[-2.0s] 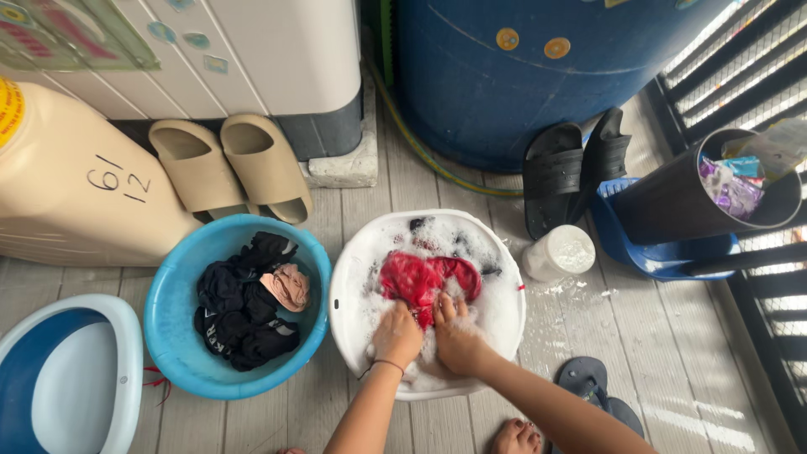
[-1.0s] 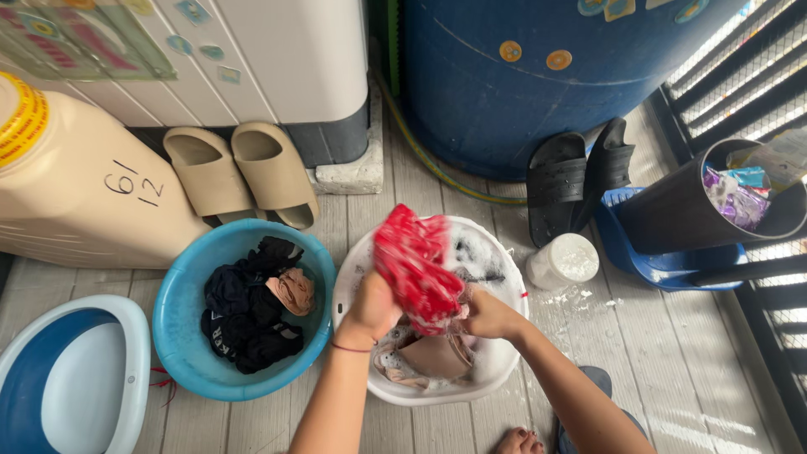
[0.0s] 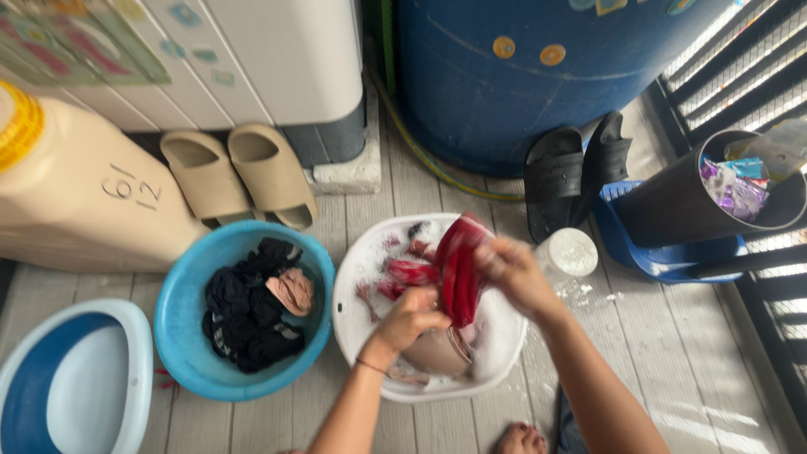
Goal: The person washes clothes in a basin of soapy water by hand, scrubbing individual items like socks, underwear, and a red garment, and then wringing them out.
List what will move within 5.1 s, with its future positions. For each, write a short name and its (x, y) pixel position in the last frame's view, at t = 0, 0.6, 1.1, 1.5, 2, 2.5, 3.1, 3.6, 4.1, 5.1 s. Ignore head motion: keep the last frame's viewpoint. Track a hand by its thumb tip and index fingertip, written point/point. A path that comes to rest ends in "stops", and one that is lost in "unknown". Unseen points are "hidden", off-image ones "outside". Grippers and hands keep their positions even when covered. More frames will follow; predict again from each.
red underwear: (460, 271) (416, 284) (443, 284) (452, 306) (433, 261) (426, 295) (455, 319) (435, 294) (414, 294) (434, 297)
left hand: (446, 316)/(454, 311) (359, 249)/(372, 264) (424, 295)/(444, 294) (439, 274)/(450, 270) (408, 239)/(419, 219) (384, 262)/(389, 266) (433, 285)/(448, 284) (420, 294)/(422, 285) (402, 260)/(413, 266) (421, 284)/(446, 281)
right hand: (477, 253)/(469, 261) (489, 284)/(492, 290) (422, 318)/(430, 317) (457, 260)/(464, 273) (478, 274)/(472, 285) (483, 306)/(480, 294) (440, 295)/(448, 295) (460, 245)/(475, 252) (462, 280)/(462, 245) (428, 306)/(435, 300)

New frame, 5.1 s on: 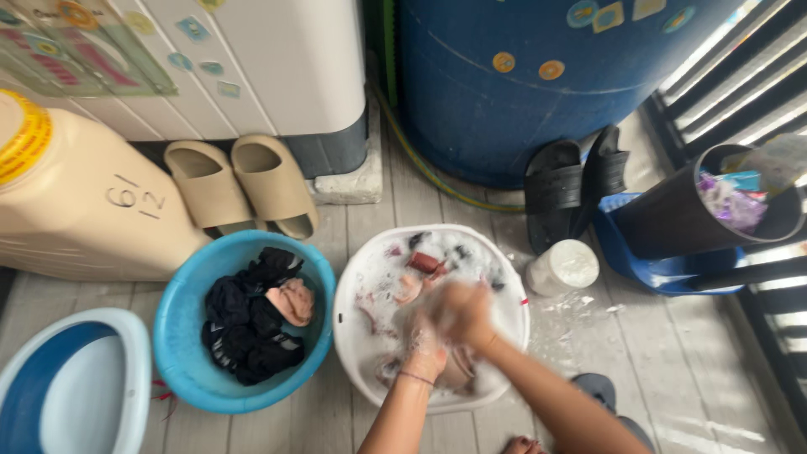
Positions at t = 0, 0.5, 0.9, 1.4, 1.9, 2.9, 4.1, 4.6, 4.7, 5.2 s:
red underwear: (433, 302) (440, 303) (422, 279) (428, 284) (448, 295) (416, 295) (444, 317) (447, 307) (464, 303) (446, 322)
left hand: (421, 288)/(446, 286) (414, 291)/(425, 295) (396, 277)/(403, 260) (368, 278)/(384, 275) (448, 296)/(448, 278) (403, 310)/(409, 296) (447, 330)/(435, 309) (407, 289)/(427, 294) (418, 290)/(435, 295) (441, 298)/(441, 299)
right hand: (428, 310)/(435, 305) (461, 247)/(471, 259) (445, 294)/(441, 293) (501, 288)/(500, 282) (433, 316)/(435, 315) (439, 321)/(439, 282) (455, 313)/(458, 309) (412, 334)/(412, 328) (425, 334)/(422, 318) (453, 270)/(455, 276)

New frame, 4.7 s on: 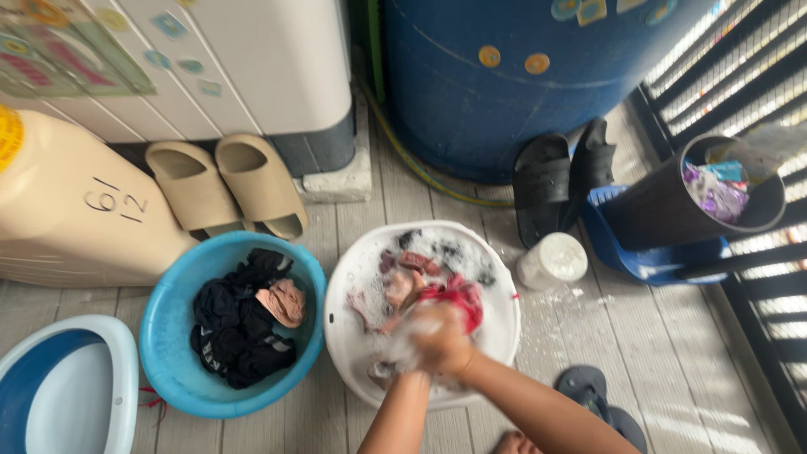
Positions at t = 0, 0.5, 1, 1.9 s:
red underwear: (456, 304) (439, 323) (412, 296) (433, 324)
left hand: (410, 292)/(428, 296) (434, 299)/(433, 300) (362, 277)/(366, 283) (420, 283)/(433, 279)
right hand: (419, 335)/(416, 320) (445, 271)/(448, 277) (476, 292)/(479, 291) (425, 284)/(434, 293)

